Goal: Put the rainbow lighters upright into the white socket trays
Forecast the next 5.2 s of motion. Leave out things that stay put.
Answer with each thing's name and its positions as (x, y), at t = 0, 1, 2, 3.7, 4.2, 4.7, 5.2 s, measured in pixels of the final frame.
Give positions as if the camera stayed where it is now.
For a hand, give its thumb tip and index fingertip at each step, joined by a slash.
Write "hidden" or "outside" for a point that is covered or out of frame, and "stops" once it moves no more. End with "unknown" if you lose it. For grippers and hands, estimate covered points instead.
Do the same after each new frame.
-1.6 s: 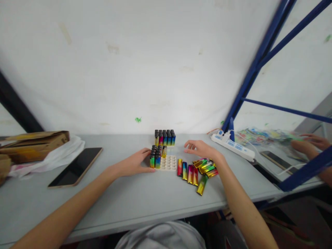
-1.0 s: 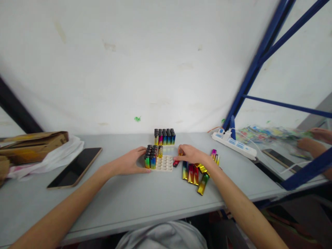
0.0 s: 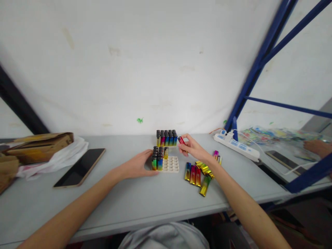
red and gold lighter: (183, 143) (177, 146) (166, 154) (166, 155) (166, 155) (166, 155) hidden
pink and gold lighter: hidden hidden hidden (180, 137) (181, 143) (173, 156) (166, 157)
right hand: (178, 145)/(181, 142) (172, 144)/(176, 150) (165, 159)/(172, 160) (175, 132)/(178, 142) (173, 139)/(179, 147) (168, 152)/(175, 159) (163, 160)/(170, 164)

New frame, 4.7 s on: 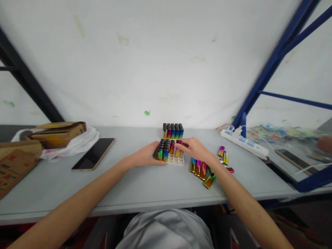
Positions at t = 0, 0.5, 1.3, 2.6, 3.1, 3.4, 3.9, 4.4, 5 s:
pink and gold lighter: (178, 148) (172, 149) (172, 150) (172, 150) (172, 150) (172, 150) (172, 150) hidden hidden
magenta and gold lighter: (221, 151) (221, 151) (221, 151) (213, 131) (184, 135) (182, 144) (184, 139) (173, 152) (172, 153)
pink and gold lighter: (198, 168) (198, 168) (195, 161) (193, 155) stops
red and gold lighter: (203, 171) (203, 171) (200, 167) (194, 164) stops
green and gold lighter: (210, 181) (210, 181) (206, 169) (208, 165) stops
right hand: (175, 144)/(180, 151) (169, 152)/(176, 156) (200, 173)/(198, 156) (214, 134)/(212, 132) (183, 127)/(182, 135) (180, 133)/(184, 146) (184, 131)/(178, 140) (174, 149)/(178, 152) (188, 138)/(191, 144)

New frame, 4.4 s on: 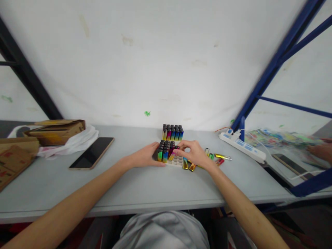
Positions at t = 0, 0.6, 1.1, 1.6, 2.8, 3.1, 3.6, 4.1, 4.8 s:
pink and gold lighter: (192, 157) (192, 157) (192, 157) (190, 156) (191, 145) (193, 138) (190, 145) (183, 150) (173, 156)
right hand: (174, 150)/(177, 153) (188, 140)/(190, 146) (196, 156)/(192, 151) (194, 154)/(189, 150) (193, 143)/(193, 142) (190, 135)/(189, 137) (183, 142)/(189, 149) (178, 146)/(183, 152) (170, 156)/(177, 160)

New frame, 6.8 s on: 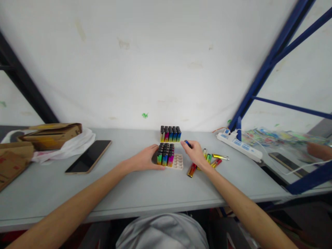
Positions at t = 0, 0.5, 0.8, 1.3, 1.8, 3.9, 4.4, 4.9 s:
blue and gold lighter: (189, 145) (183, 146) (178, 148) (176, 150) (176, 150) (176, 150) (176, 150) hidden
red and gold lighter: (192, 169) (192, 169) (192, 169) (192, 169) (193, 151) (189, 143) (180, 152) (178, 153)
right hand: (181, 141)/(188, 151) (179, 142)/(180, 148) (177, 145)/(181, 151) (183, 155)/(181, 152) (192, 155)/(192, 154) (182, 140)/(187, 149) (179, 147)/(185, 154) (176, 151)/(182, 156)

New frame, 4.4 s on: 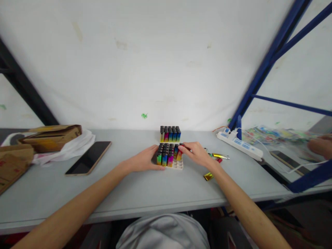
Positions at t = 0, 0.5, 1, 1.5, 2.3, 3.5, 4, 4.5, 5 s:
green and gold lighter: hidden hidden (199, 157) (194, 154) (187, 153) (187, 153) (187, 153) (187, 153) (189, 150)
silver and gold lighter: (205, 153) (205, 153) (205, 153) (199, 146) (193, 137) (190, 139) (179, 153) (174, 153) (174, 153)
silver and gold lighter: (221, 156) (221, 156) (220, 155) (220, 154) hidden (210, 152) stops
right hand: (179, 147)/(185, 154) (176, 151)/(182, 155) (196, 152)/(196, 149) (198, 155)/(196, 150) (192, 136)/(194, 126) (185, 138)/(188, 146) (178, 149)/(184, 158) (179, 150)/(185, 155) (187, 153)/(186, 151)

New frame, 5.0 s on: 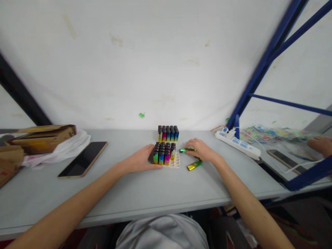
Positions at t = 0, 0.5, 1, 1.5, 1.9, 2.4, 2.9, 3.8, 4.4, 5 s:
green and gold lighter: (187, 150) (186, 139) (188, 145) (181, 156) (174, 157) (173, 153) (173, 153) (173, 153) (173, 153) hidden
green and gold lighter: hidden hidden hidden hidden hidden hidden (193, 150) (187, 139) (187, 143) (175, 160)
right hand: (186, 152)/(184, 150) (182, 139)/(183, 142) (181, 142)/(188, 149) (177, 150)/(182, 156) (173, 154)/(179, 157) (174, 155)/(179, 156) (194, 153)/(192, 150) (182, 137)/(184, 144) (181, 140)/(184, 148) (173, 159)/(178, 162)

